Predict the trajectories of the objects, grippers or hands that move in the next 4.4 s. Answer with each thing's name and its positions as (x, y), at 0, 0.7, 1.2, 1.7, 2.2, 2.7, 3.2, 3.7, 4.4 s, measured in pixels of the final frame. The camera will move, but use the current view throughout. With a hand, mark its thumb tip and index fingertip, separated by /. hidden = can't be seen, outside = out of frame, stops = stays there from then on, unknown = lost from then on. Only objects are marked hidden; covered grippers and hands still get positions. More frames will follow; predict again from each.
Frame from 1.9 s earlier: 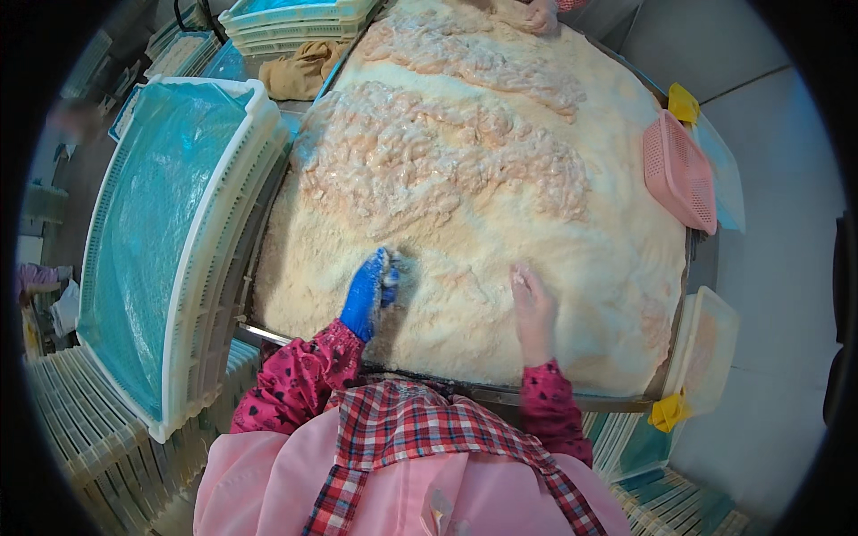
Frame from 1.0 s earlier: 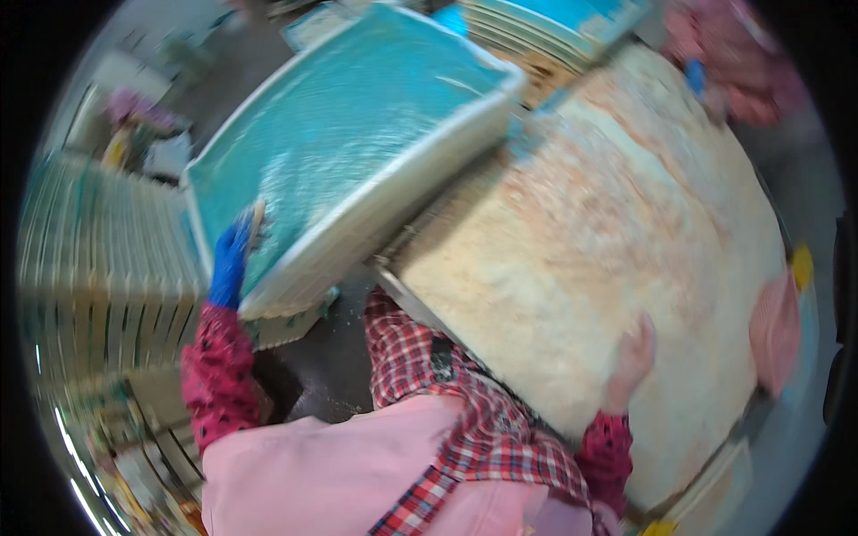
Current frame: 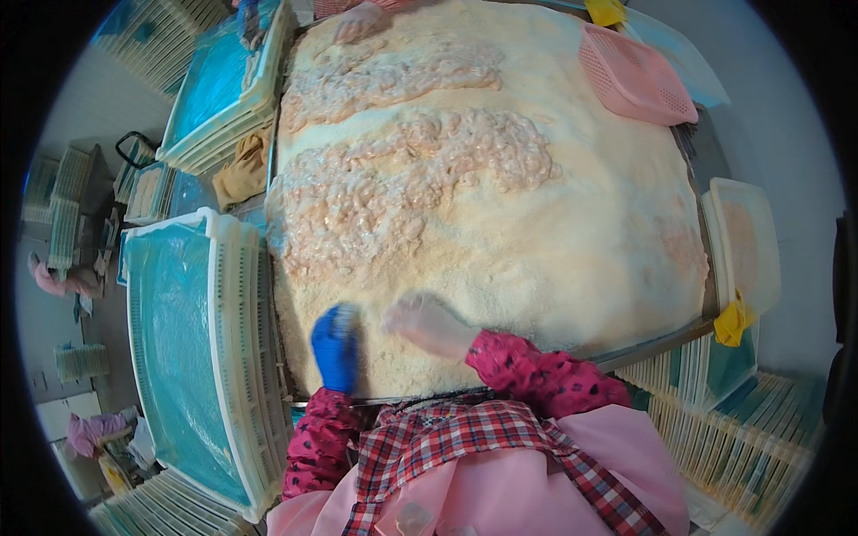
floured chicken strip: hidden (456, 299) (374, 326) (408, 321) (407, 322) (407, 322) (407, 322) (202, 397) hidden
left hand: (348, 314)/(355, 312) (445, 317)/(446, 294) (352, 299)/(366, 272) (399, 312)/(418, 271) (436, 321)/(425, 268) (432, 345)/(423, 284) (385, 304)/(407, 286) (185, 391)/(191, 358) (215, 376)/(218, 355)
right hand: (400, 327)/(390, 324) (481, 290)/(473, 281) (421, 333)/(410, 322) (413, 355)/(410, 275) (430, 354)/(442, 272) (420, 379)/(423, 299) (423, 281)/(437, 217) (621, 139)/(621, 137) (542, 292)/(525, 270)

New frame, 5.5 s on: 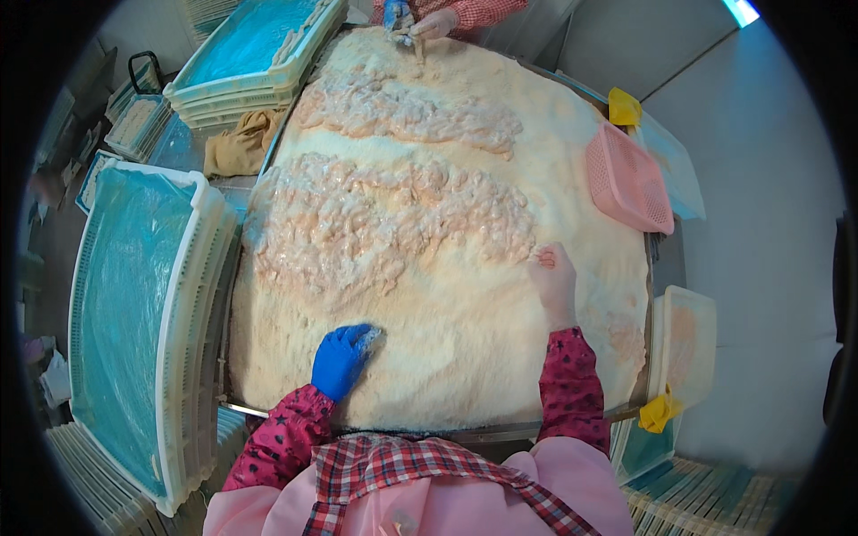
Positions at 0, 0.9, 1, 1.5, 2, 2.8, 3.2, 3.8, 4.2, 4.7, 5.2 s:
floured chicken strip: (369, 338) (433, 342) (434, 338) (388, 290) (383, 310) (376, 341) (400, 365) (385, 347) (375, 336) (180, 241) (170, 261)
floured chicken strip: hidden hidden hidden hidden hidden hidden hidden hidden hidden (536, 232) (430, 326)
left hand: (371, 351)/(378, 333) (422, 375)/(428, 342) (421, 366)/(427, 338) (380, 294)/(380, 278) (353, 348)/(351, 327) (352, 324)/(378, 308) (386, 337)/(406, 323) (404, 354)/(400, 323) (357, 313)/(384, 307) (149, 230)/(165, 230) (372, 343)/(363, 296)
right hand: (528, 261)/(539, 251) (457, 356)/(456, 331) (455, 354)/(455, 330) (409, 332)/(417, 304) (453, 341)/(443, 332) (393, 381)/(388, 363) (412, 340)/(423, 299) (397, 360)/(409, 317) (482, 261)/(492, 240) (531, 236)/(531, 225) (466, 341)/(473, 315)

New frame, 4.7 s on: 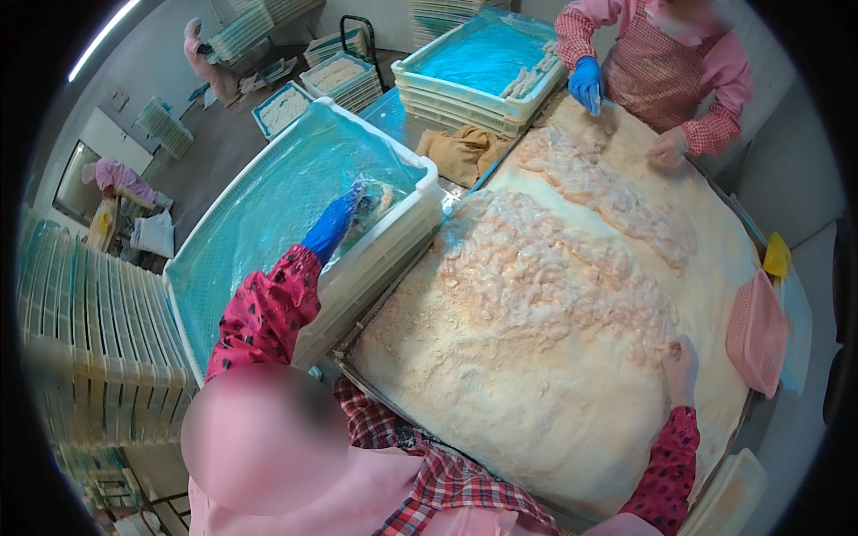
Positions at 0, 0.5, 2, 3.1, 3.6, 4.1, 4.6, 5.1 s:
floured chicken strip: (674, 351) (556, 392) (532, 380) (514, 373) (521, 418) (523, 422) (526, 425) (427, 288)
left hand: (355, 181)/(367, 189) (507, 382)/(521, 340) (519, 387)/(526, 373) (503, 349)/(527, 345) (502, 391)/(526, 364) (532, 377)/(526, 373) (527, 382)/(544, 380) (412, 268)/(443, 261)
right hand: (669, 352)/(674, 343) (577, 419)/(594, 400) (566, 422)/(578, 403) (554, 405)/(560, 392) (533, 403)/(552, 367) (588, 423)/(610, 406) (536, 407)/(565, 374) (671, 343)/(675, 339)

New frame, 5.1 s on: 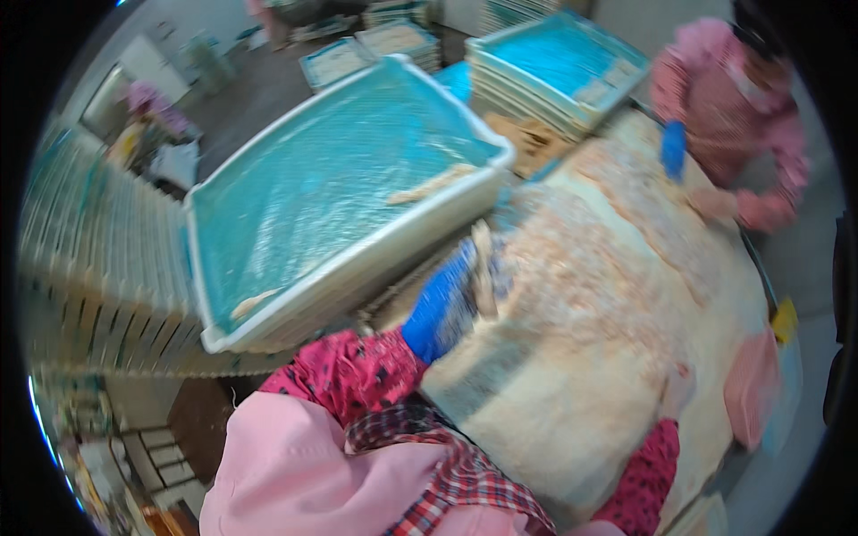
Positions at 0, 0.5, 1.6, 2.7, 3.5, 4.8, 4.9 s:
floured chicken strip: (483, 268) hidden (377, 257) stops
floured chicken strip: (681, 371) (689, 380) (544, 402) (448, 185) (478, 192) stops
floured chicken strip: hidden hidden hidden (685, 395) (567, 409) (554, 377) (559, 359)
left hand: (462, 245)/(490, 243) (330, 228)/(340, 214) (546, 382)/(548, 381) (416, 179)/(419, 177) (502, 391)/(543, 356) (556, 354)/(571, 358) (548, 327)/(566, 326)
right hand: (672, 368)/(676, 365) (667, 381)/(670, 373) (554, 389)/(575, 360) (679, 396)/(684, 391) (593, 447)/(607, 428) (660, 377)/(672, 372) (668, 378)/(675, 377)

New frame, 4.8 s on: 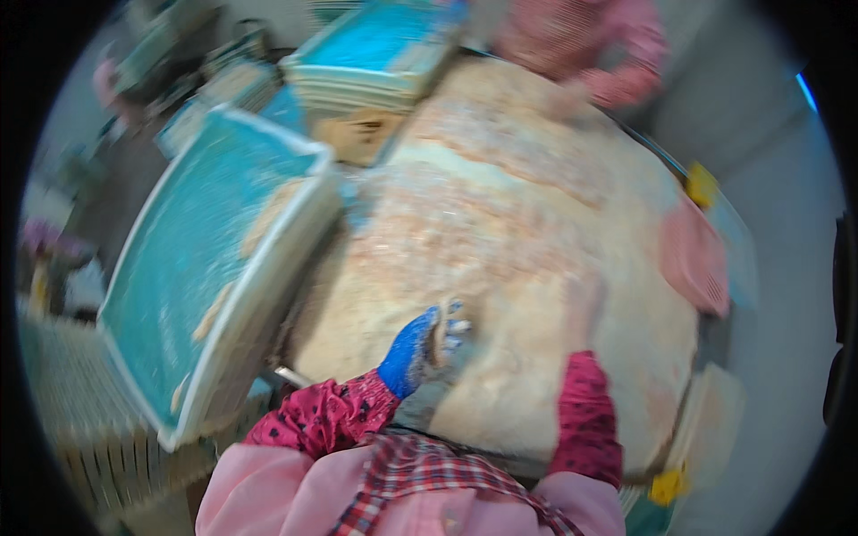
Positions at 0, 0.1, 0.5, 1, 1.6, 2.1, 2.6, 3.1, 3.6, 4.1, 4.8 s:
floured chicken strip: (441, 332) (423, 315) (222, 282) (246, 283) stops
floured chicken strip: hidden hidden (605, 289) (487, 328) (493, 355) (488, 339) (471, 388) (471, 378) (465, 354) (421, 325) (458, 347)
left hand: (433, 310)/(457, 306) (401, 290)/(428, 280) (212, 270)/(219, 257) (197, 293)/(201, 270) (476, 365)/(498, 356) (474, 340)/(484, 331) (474, 359)/(490, 336) (471, 347)/(486, 318) (470, 327)/(482, 330) (416, 289)/(442, 292) (448, 353)/(457, 335)
right hand: (571, 281)/(582, 271) (583, 278)/(591, 274) (598, 293)/(604, 287) (528, 347)/(520, 333) (546, 370)/(551, 353) (522, 371)/(523, 361) (470, 374)/(478, 336) (483, 356)/(506, 315) (501, 355)/(529, 316) (590, 296)/(595, 288) (531, 389)/(537, 368)

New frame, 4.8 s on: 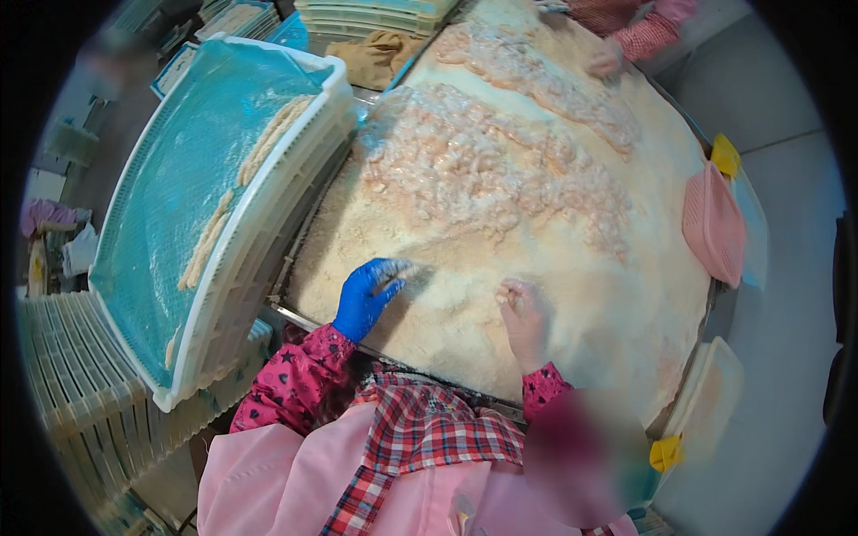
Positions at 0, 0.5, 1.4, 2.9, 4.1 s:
floured chicken strip: (409, 273) (428, 280) (483, 299) (484, 305) (173, 324)
left hand: (399, 282)/(405, 260) (424, 263)/(438, 255) (466, 335)/(480, 262) (488, 335)/(509, 267) (147, 300)/(157, 280)
right hand: (502, 307)/(503, 283) (489, 323)/(484, 304) (465, 368)/(502, 276) unknown

